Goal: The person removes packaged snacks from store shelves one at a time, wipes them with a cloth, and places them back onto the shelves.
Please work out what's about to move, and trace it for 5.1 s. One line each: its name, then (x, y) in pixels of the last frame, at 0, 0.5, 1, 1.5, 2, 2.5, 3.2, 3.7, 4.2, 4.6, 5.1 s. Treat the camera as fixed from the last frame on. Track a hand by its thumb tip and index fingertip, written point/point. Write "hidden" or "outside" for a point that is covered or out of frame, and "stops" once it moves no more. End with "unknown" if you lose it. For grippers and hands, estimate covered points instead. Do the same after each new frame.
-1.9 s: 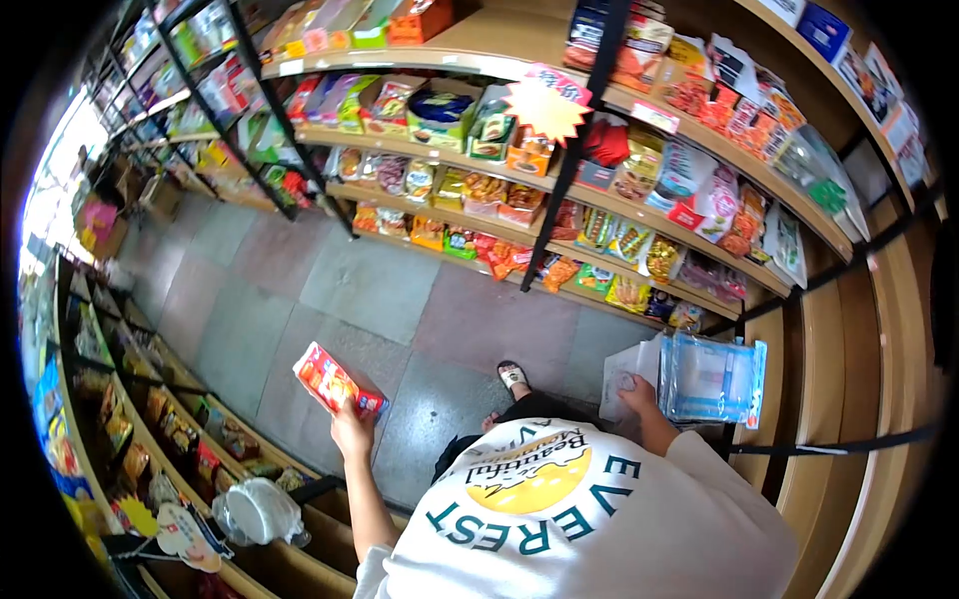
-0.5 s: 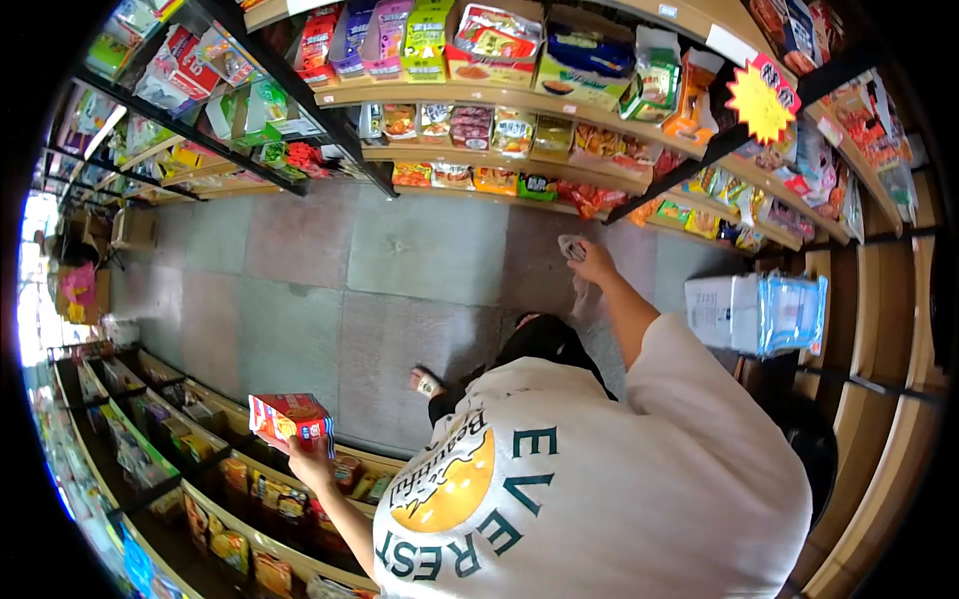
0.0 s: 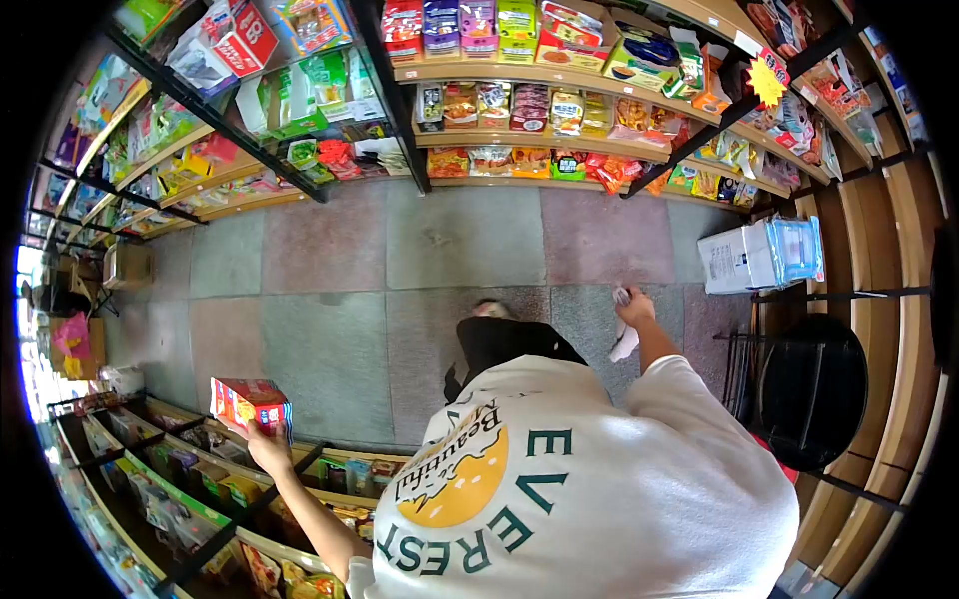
stack of red snack packets: (252, 407) (182, 360) (155, 354) (95, 376) (85, 369) (81, 377) (53, 344) hidden (41, 346) hidden hidden
gray cleaning cloth: (623, 322) (446, 269) (233, 249) (169, 264) (135, 274) (112, 294) (87, 274) (76, 282) (73, 307) (81, 331) (84, 348)
left hand: (281, 424)/(259, 421) (203, 388)/(185, 378) (168, 372)/(160, 369) (114, 377)/(110, 377) (96, 371)/(95, 373) (88, 376)/(88, 378) (59, 342)/(59, 345) (43, 346)/(42, 347) (45, 346)/(44, 348) (51, 333)/(47, 334) (75, 300)/(76, 294)
right hand: (617, 305)/(625, 284) (434, 254)/(439, 242) (234, 261)/(234, 246) (199, 296)/(203, 281) (131, 282)/(133, 273) (112, 298)/(113, 292) (87, 276)/(87, 272) (76, 285)/(76, 277) (72, 309)/(73, 303) (80, 330)/(81, 327) (83, 349)/(85, 347)

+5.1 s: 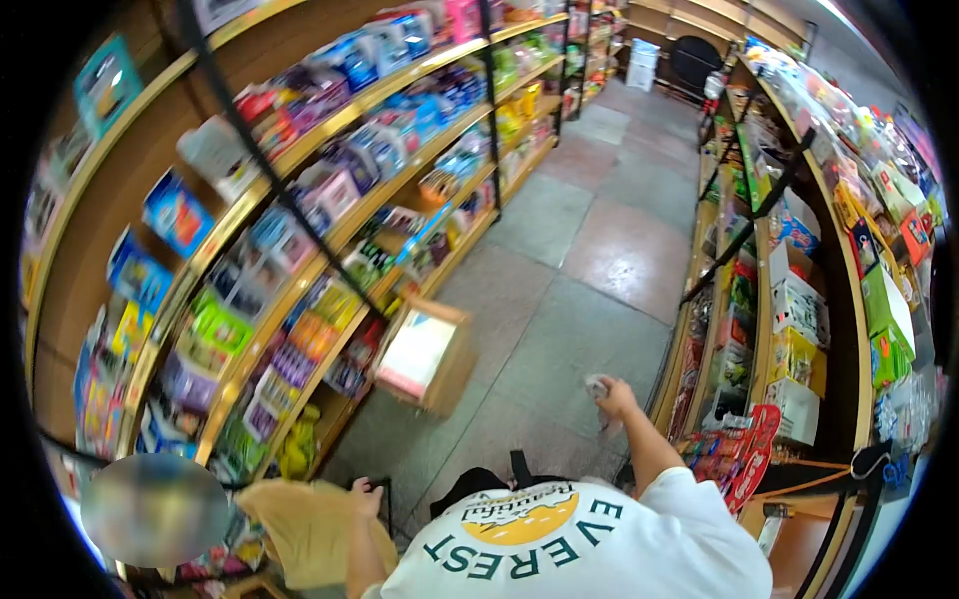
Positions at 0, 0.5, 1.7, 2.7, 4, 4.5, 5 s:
gray cleaning cloth: (599, 394) (663, 419) (647, 85) (648, 41) (649, 29) (650, 23) (640, 15)
left hand: (381, 496)/(364, 486) (421, 315)/(412, 316) (565, 107)/(561, 110) (643, 37)/(644, 38) (648, 28)/(645, 28) (648, 19)/(646, 18) (641, 16)/(635, 14)
right hand: (595, 408)/(598, 387) (658, 408)/(666, 408) (655, 88)/(658, 85) (655, 42)/(652, 42) (659, 36)/(659, 37) (649, 25)/(647, 26) (640, 14)/(638, 14)

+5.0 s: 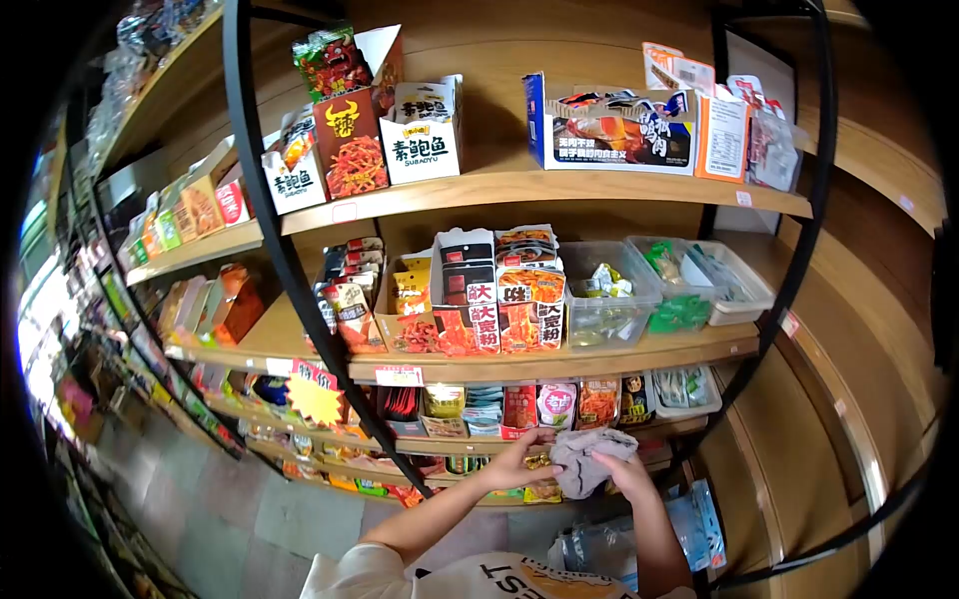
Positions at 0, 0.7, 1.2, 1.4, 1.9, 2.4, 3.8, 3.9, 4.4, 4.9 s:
gray cleaning cloth: (589, 457) (595, 481) (608, 488) (600, 482) (595, 485) (593, 492) (609, 420) (608, 419) (613, 403) (632, 411)
white and yellow snack pouch: (423, 105) (427, 103) (416, 72) (385, 81) (392, 250) (386, 270) (522, 377) (525, 377) (554, 416) (541, 398)
left hand: (557, 473)/(555, 435) (420, 86)/(424, 79) (399, 22)/(400, 14) (366, 27)/(362, 14) (388, 185)/(390, 170) (365, 188)/(367, 183) (531, 328)/(526, 322) (537, 328)/(530, 325) (580, 377)/(582, 367) (544, 369)/(558, 374)
right hand: (592, 456)/(589, 441) (610, 476)/(612, 463) (623, 480)/(621, 469) (612, 477)/(614, 465) (607, 479)/(609, 465) (607, 486)/(606, 474) (626, 409)/(612, 393) (628, 409)/(613, 394) (574, 416)/(584, 387) (606, 404)/(613, 390)

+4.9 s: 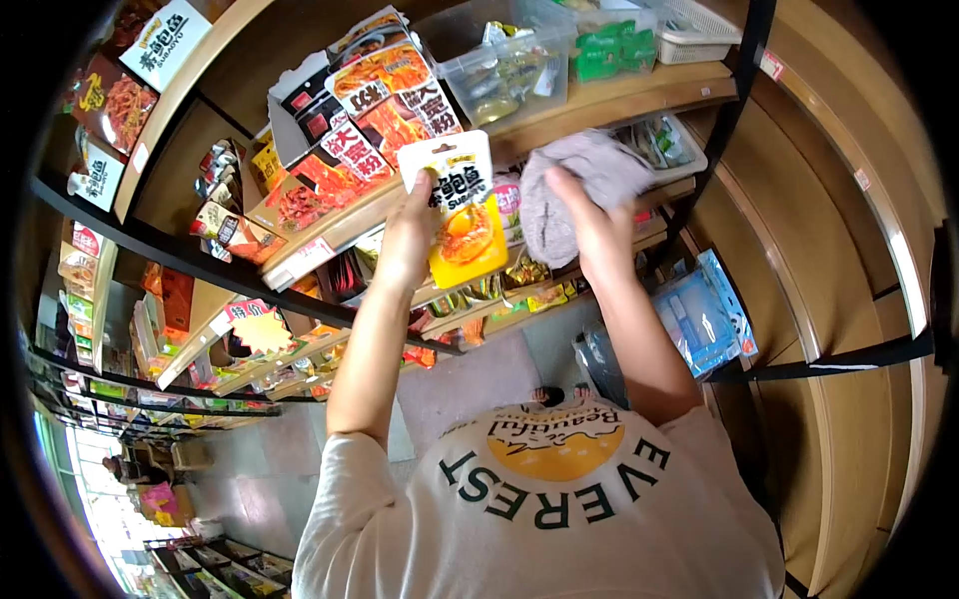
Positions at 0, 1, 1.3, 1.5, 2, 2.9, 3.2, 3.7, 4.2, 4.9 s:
gray cleaning cloth: (578, 190) (607, 148) (629, 191) (660, 199) (689, 223) (669, 241) (706, 195) (691, 227) (655, 224) (642, 239)
white and yellow snack pouch: (456, 210) (535, 170) hidden hidden hidden hidden hidden hidden hidden hidden
blue snack pouch: hidden hidden hidden hidden hidden hidden (643, 257) (582, 247) (601, 254) (608, 233)
left hand: (432, 173)/(463, 171) (497, 126)/(496, 105) unknown
right hand: (533, 190)/(539, 167) (570, 187)/(552, 151) (643, 195)/(650, 159) (666, 215)/(679, 177) (700, 231)/(709, 203) (704, 242)/(691, 213) (683, 227)/(649, 202) (672, 229)/(661, 203) (660, 218)/(649, 203) (619, 265)/(634, 223)

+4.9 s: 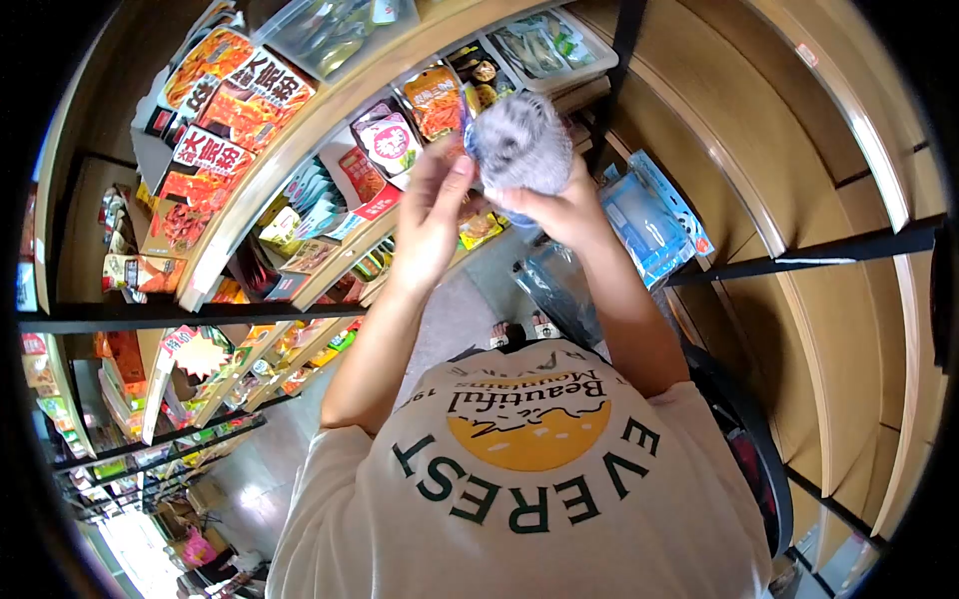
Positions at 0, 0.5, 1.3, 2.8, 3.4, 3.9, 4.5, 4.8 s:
gray cleaning cloth: (521, 147) (611, 145) (494, 147) (535, 217) (380, 143) (385, 148) (415, 127) (417, 129)
blue snack pouch: (477, 150) (432, 171) (460, 252) (395, 166) (454, 253) (454, 255) (465, 241) (470, 243)
left hand: (455, 158)/(454, 136) (372, 158)/(422, 139) (457, 254)/(474, 203) (306, 189)/(319, 170) (503, 326)/(501, 300) (500, 326)/(495, 305) (505, 318)/(504, 296) unknown
right hand: (498, 184)/(509, 130) (641, 126)/(613, 104) (498, 191)/(489, 155) (497, 205)/(501, 162) (415, 188)/(392, 182) (417, 184)/(403, 192) (437, 174)/(421, 182) (440, 176)/(424, 185)

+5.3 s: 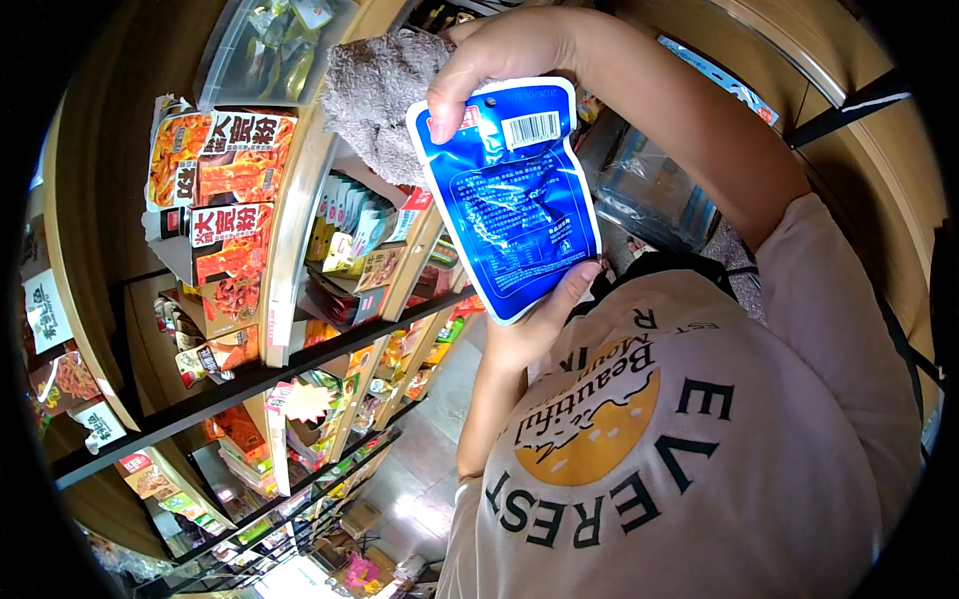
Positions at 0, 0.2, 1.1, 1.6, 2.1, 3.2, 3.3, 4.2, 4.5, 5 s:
gray cleaning cloth: (379, 102) (382, 102) (399, 95) (396, 109) (396, 84) (514, 12) (560, 2) (626, 24) (628, 16) (645, 26)
blue snack pouch: (505, 196) (509, 195) (521, 196) (520, 204) (510, 197) outside hidden hidden hidden hidden
left hand: (590, 266)/(580, 240) (588, 266)/(576, 243) (584, 265)/(570, 237) (581, 265)/(570, 240) (525, 260)/(491, 223) (257, 74)/(274, 66) unknown
right hand: (428, 136)/(412, 153) (426, 128)/(414, 147) (455, 141)/(461, 139) (454, 151)/(455, 154) (452, 132)/(449, 142) (499, 4)/outside outside (621, 15)/(615, 4) (627, 6)/outside (644, 15)/(635, 5)

